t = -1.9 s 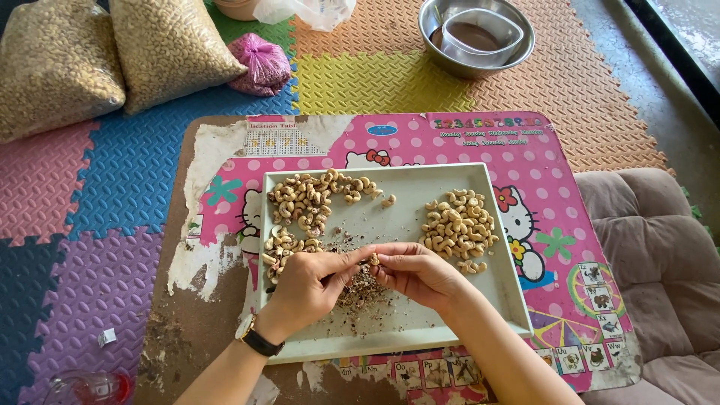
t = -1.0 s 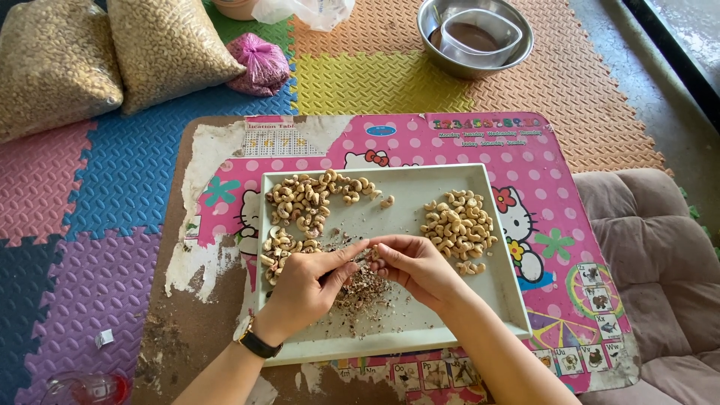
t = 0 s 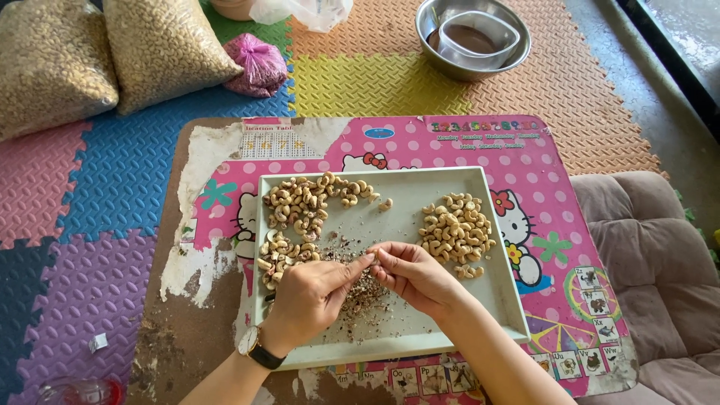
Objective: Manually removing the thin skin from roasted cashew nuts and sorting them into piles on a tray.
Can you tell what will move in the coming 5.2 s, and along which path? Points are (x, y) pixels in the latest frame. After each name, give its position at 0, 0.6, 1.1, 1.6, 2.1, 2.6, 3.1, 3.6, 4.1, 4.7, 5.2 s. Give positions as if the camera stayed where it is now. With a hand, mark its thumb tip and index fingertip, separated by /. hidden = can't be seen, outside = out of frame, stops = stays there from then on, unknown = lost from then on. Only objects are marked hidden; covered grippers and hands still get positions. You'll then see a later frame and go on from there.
left hand: (350, 279)/(374, 254) (353, 280)/(375, 257) (346, 283)/(371, 260) (348, 283)/(373, 262) (346, 283)/(373, 258) (349, 276)/(361, 250) (352, 266)/(352, 244) (344, 259)/(355, 237) (355, 278)/(375, 247) stops
right hand: (385, 256)/(372, 250) (385, 256)/(373, 251) (385, 257)/(373, 253) (383, 257)/(374, 256) (385, 257)/(376, 254) (384, 257)/(373, 256) (385, 253)/(377, 251) (386, 251)/(370, 248) (382, 260)/(368, 260) (384, 266)/(369, 258) (381, 274)/(370, 257)

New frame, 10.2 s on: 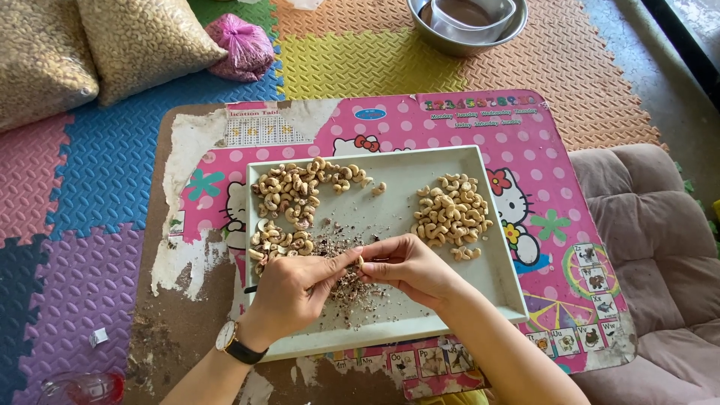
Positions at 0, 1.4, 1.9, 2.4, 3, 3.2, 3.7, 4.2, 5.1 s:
cashew nut: (359, 261) (360, 263) (361, 262) (359, 261) (365, 243) (363, 244) (361, 251) stops
left hand: (338, 276)/(361, 251) (329, 271)/(359, 251) (331, 273)/(361, 250) (333, 275)/(359, 253) (341, 268)/(355, 238) (340, 269)/(354, 239) (337, 272)/(356, 241) (330, 268)/(353, 240) (325, 265)/(349, 238)
right hand: (370, 268)/(359, 254) (370, 268)/(358, 254) (370, 268)/(358, 252) (369, 269)/(356, 253) (370, 253)/(365, 240) (368, 257)/(367, 239) (366, 265)/(369, 248) stops

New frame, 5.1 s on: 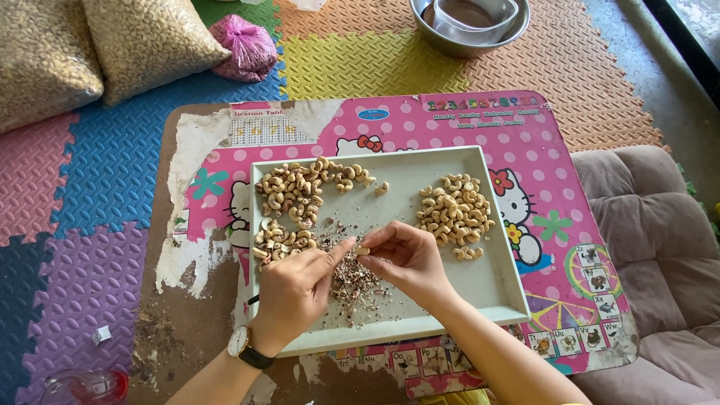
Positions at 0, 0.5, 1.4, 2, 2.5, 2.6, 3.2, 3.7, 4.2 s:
left hand: (327, 264)/(351, 237) (339, 263)/(344, 237) (336, 274)/(363, 243) (338, 273)/(362, 245) (332, 271)/(360, 248) (335, 273)/(360, 248) stops
right hand: (365, 266)/(371, 248) (372, 244)/(362, 239) (372, 254)/(364, 245) stops

